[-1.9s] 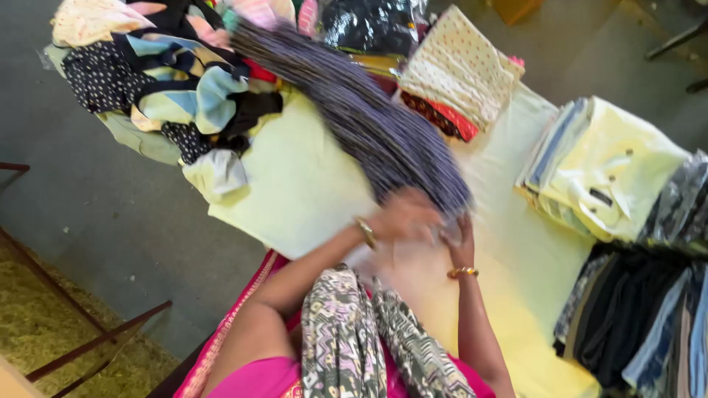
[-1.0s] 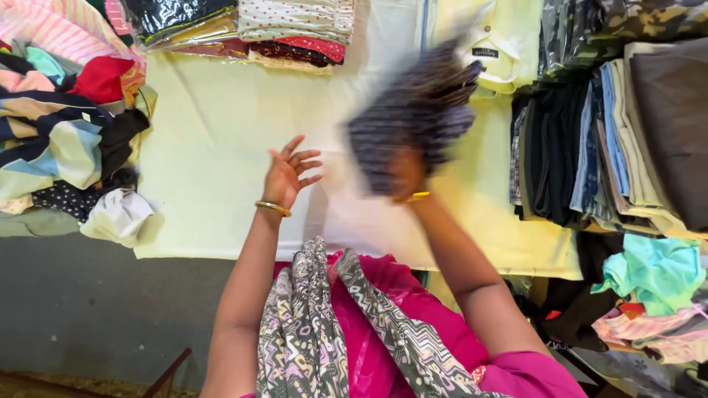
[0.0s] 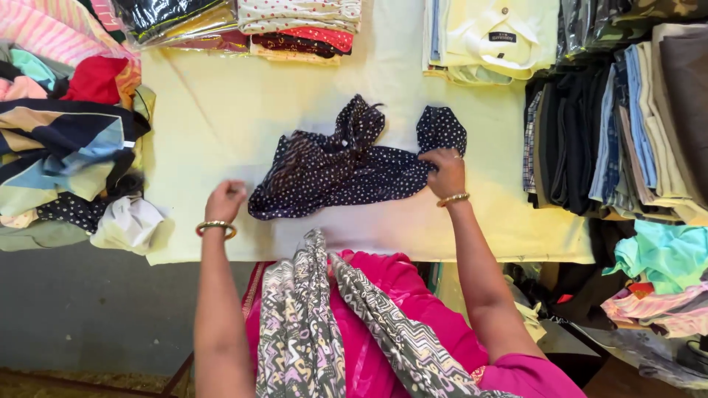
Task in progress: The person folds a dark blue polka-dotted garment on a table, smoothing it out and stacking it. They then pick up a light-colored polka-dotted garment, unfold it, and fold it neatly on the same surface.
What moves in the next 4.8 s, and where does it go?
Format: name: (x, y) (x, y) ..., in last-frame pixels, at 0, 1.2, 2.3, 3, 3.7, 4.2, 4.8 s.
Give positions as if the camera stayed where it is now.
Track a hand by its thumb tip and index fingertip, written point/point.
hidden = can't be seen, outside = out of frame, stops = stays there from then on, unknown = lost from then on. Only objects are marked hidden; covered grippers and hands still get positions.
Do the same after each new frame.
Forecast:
dark blue polka-dotted pants: (348, 171) (351, 164) (342, 169) (364, 169) (311, 160) (306, 164) (304, 166)
left hand: (244, 193)/(240, 185) (265, 151)/(271, 144) (240, 169)/(236, 163) (274, 167)/(274, 133) (152, 150)/(158, 148) (117, 155)/(120, 151) (120, 162)/(113, 149)
right hand: (435, 172)/(421, 162) (395, 134)/(400, 132) (378, 139)/(384, 126) (277, 166)/(275, 153) (361, 183)/(353, 157) (405, 166)/(406, 159) (408, 181)/(405, 168)

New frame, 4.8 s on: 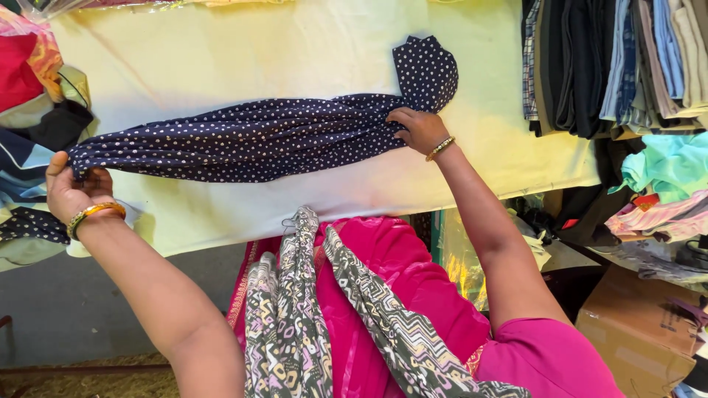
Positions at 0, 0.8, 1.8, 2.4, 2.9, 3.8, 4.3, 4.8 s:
dark blue polka-dotted pants: (277, 137) (277, 135) (278, 94) (290, 45) (290, 90) (307, 93) (315, 91) (319, 93)
left hand: (70, 168)/(57, 155) (68, 155)/(63, 147) outside (29, 83)/outside (117, 151)/(98, 163) (112, 153)/(120, 158) (110, 156)/(113, 162) (109, 150)/(125, 147)
right hand: (396, 135)/(390, 121) (399, 128)/(404, 120) (521, 39)/(534, 42) (504, 80)/(503, 81) (424, 93)/(432, 83) (480, 80)/(490, 70) (532, 60)/(535, 67) (498, 106)/(511, 114)

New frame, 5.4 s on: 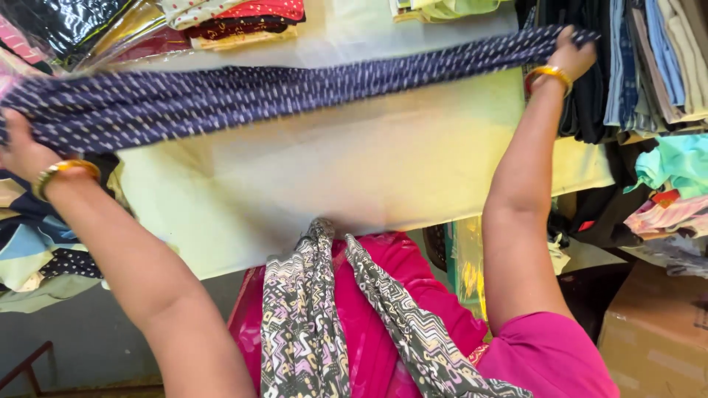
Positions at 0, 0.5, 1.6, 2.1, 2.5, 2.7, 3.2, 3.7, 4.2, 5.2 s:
dark blue polka-dotted pants: (282, 94) (312, 128) (295, 135) (304, 113) (302, 112) (303, 109) (297, 96) (266, 70) (296, 112) (308, 121)
left hand: (12, 112)/(13, 109) (132, 194)/(122, 200) (128, 220)/(123, 220) (129, 188)/(130, 192) (135, 190)/(137, 192) (135, 188)/(140, 190) (58, 143)/(55, 145) (38, 151)/(21, 164) (128, 192)/(111, 198) (265, 156)/(251, 130)
right hand: (571, 24)/(577, 29) (505, 111)/(520, 114) (491, 111)/(509, 113) (503, 86)/(501, 99) (511, 80)/(502, 94) (504, 90)/(497, 99) (564, 3)/(552, 23) (537, 19)/(541, 21) (511, 87)/(527, 89) (372, 116)/(376, 83)

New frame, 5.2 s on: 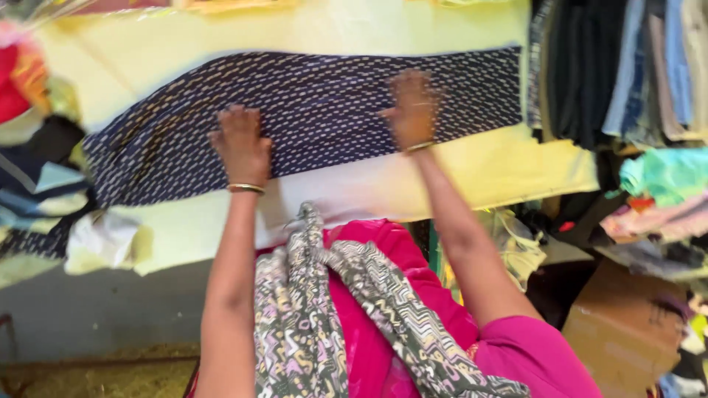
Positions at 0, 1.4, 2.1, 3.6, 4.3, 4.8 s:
left hand: (267, 141)/(254, 111) (295, 153)/(280, 121) (99, 121)/(72, 115) (169, 131)/(144, 99) stops
right hand: (384, 111)/(394, 77) (426, 90)/(430, 72) (207, 91)/(191, 69) (228, 63)/(230, 46) (222, 60)/(221, 43) (205, 69)/(204, 27)

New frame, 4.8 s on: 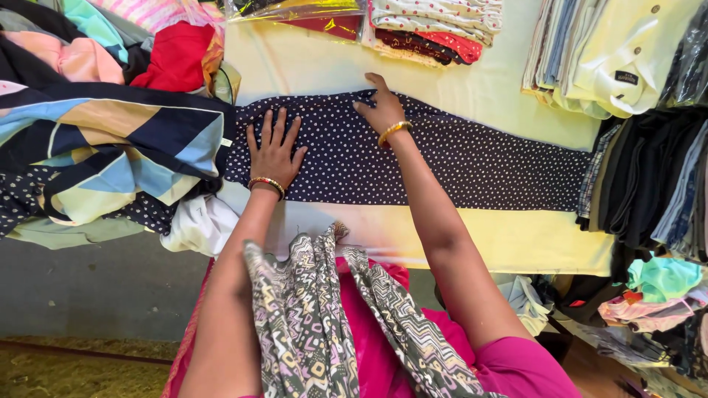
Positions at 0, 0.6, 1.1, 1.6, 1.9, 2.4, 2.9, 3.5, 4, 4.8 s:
dark blue polka-dotted pants: (398, 153) (398, 153) (398, 153) (398, 153) (387, 152) (406, 155) (376, 156) (353, 150) (355, 149) (411, 161)
left hand: (304, 147)/(297, 116) (313, 156)/(310, 126) (320, 153)/(314, 119) (330, 151)/(321, 115) (352, 158)/(341, 126) (470, 207)/(466, 187) (422, 168)/(420, 157) (349, 160)/(342, 133) (339, 173)/(336, 133) (373, 185)/(372, 143)
right hand: (354, 106)/(369, 74) (370, 83)/(372, 63) (428, 124)/(449, 98) (445, 178)/(462, 152) (558, 182)/(588, 175) (562, 179)/(570, 176) (474, 204)/(482, 190) (459, 189)/(472, 172) (442, 177)/(464, 161) (492, 171)/(504, 168)

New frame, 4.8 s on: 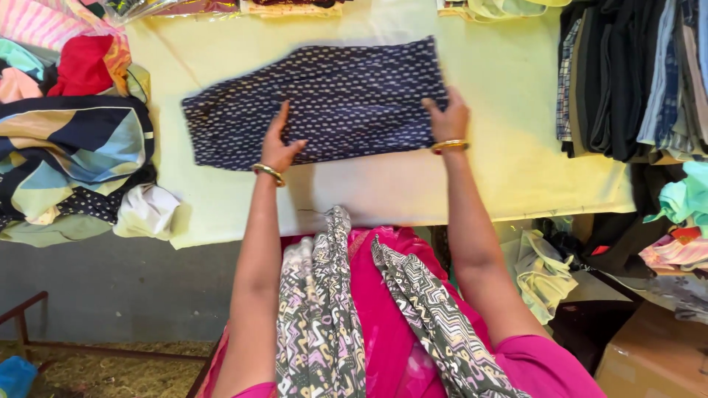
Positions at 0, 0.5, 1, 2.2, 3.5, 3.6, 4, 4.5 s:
dark blue polka-dotted pants: (319, 106) (345, 110) (338, 111) (338, 111) (338, 111) (338, 111) (342, 116) (293, 121)
left hand: (304, 144)/(286, 100) (323, 136)/(305, 87) (341, 126)/(344, 96) (375, 169)/(380, 145) (315, 119)/(298, 89) (303, 116)/(283, 88) (375, 142)/(371, 118) (300, 134)/(284, 113)
right hand: (423, 99)/(439, 93) (410, 128)/(428, 105) (355, 138)/(354, 111) (379, 105)/(376, 83) (427, 118)/(442, 89) (446, 116)/(468, 90) (430, 121)/(442, 104) (308, 162)/(305, 133)

